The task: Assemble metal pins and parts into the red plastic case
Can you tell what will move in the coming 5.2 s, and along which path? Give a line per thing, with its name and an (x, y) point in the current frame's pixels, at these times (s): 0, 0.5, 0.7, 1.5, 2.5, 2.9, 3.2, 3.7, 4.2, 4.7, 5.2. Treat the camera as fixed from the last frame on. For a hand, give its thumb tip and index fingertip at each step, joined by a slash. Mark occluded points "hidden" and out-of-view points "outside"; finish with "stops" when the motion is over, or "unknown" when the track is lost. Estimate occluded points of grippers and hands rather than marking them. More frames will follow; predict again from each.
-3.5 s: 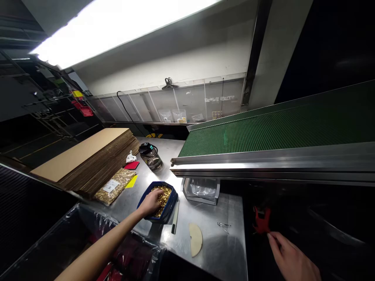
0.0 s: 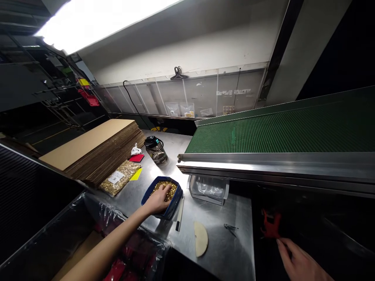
left hand: (172, 200)/(171, 188) (168, 196)/(169, 192) (166, 196)/(166, 192) (162, 185)/(160, 186) (158, 178)/(159, 186) (154, 177)/(158, 188) (157, 176)/(160, 184) (152, 178)/(155, 191) (158, 177)/(160, 183) (170, 185)/(166, 187) (164, 190)/(168, 182)

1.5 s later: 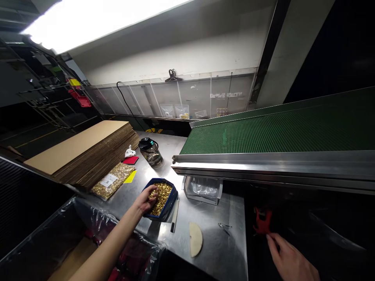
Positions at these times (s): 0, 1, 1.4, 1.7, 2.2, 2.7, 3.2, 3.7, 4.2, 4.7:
left hand: (157, 187)/(155, 188) (152, 181)/(154, 189) (149, 180)/(153, 190) (151, 178)/(155, 186) (147, 180)/(149, 193) (153, 179)/(155, 185) (165, 187)/(161, 189) (159, 192)/(163, 184) (153, 195)/(162, 185) (149, 211)/(166, 190)

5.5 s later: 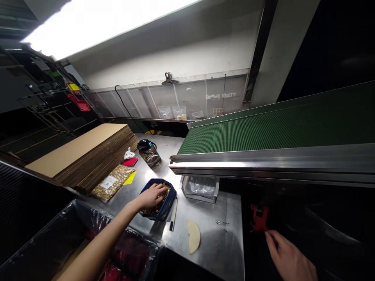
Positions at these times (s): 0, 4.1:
left hand: (162, 198)/(166, 196) outside/(262, 261)

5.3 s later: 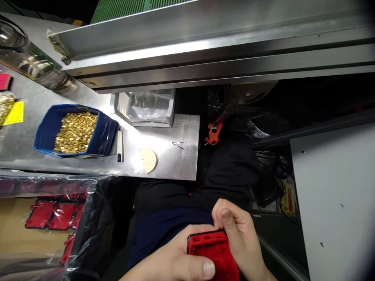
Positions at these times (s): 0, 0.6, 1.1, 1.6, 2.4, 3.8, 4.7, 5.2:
red plastic case with black trim: (213, 258) (212, 254) (210, 262) (201, 255) (182, 257) (188, 249) (186, 253) (183, 224)
small metal clippers: (179, 144) (179, 144) (179, 144) (179, 144) (180, 144) (180, 224) (188, 162) (173, 159)
left hand: (216, 271)/(231, 259) (214, 267)/(232, 256) (216, 268)/(223, 260) (202, 261)/(224, 251) (161, 259)/(192, 211) (180, 244)/(198, 210) (175, 247)/(195, 204) (189, 224)/(181, 199)
right hand: (220, 209)/(219, 231) (236, 216)/(221, 221) (228, 250)/(186, 234) (229, 245)/(193, 226) (181, 148)/(182, 143) (197, 230)/(186, 219) (191, 169)/(189, 161) (194, 235)/(191, 227)

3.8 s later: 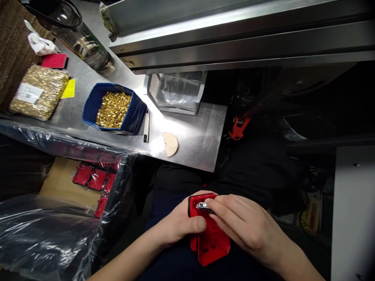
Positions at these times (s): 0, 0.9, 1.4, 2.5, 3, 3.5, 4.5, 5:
red plastic case with black trim: (209, 230) (206, 234) (201, 208) (212, 215) (209, 214) (205, 214) (202, 203) (207, 206)
small metal clippers: (204, 206) (213, 150) (196, 146) stops
left hand: (204, 223)/(218, 198) (199, 225)/(215, 192) (209, 208)/(200, 185) (210, 199)/(223, 195) (208, 197)/(220, 195) (196, 182)/(216, 195) (198, 181)/(211, 183) (204, 192)/(216, 182)
right hand: (218, 216)/(209, 203) (215, 158)/(213, 149) (212, 220)/(209, 212) (211, 219)/(206, 222) (205, 213)/(203, 219) (202, 213)/(201, 219) (202, 224)/(202, 222) (206, 199)/(201, 195)

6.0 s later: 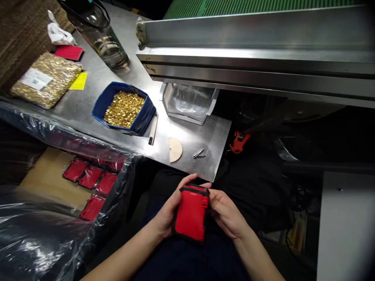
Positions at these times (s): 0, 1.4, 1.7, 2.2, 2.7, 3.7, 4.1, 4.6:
red plastic case with black trim: (191, 214) (172, 216) (172, 216) (171, 216) (170, 217) (171, 215) (170, 213) (167, 215)
beige half-round pad: (175, 149) (177, 212) (180, 214) (181, 210) (179, 209) (182, 219) (171, 208) (170, 150)
left hand: (176, 189)/(195, 180) (170, 188)/(182, 194) (170, 187)/(181, 194) (171, 187)/(182, 194) (170, 187)/(182, 194) (169, 186)/(181, 192) (169, 186)/(179, 194) (157, 196)/(170, 189)
right hand: (210, 193)/(202, 203) (182, 220)/(188, 221) (181, 221)/(187, 223) (183, 219)/(188, 220) (180, 218)/(185, 220) (182, 217)/(186, 218) (176, 211)/(180, 211) (214, 140)/(212, 140)

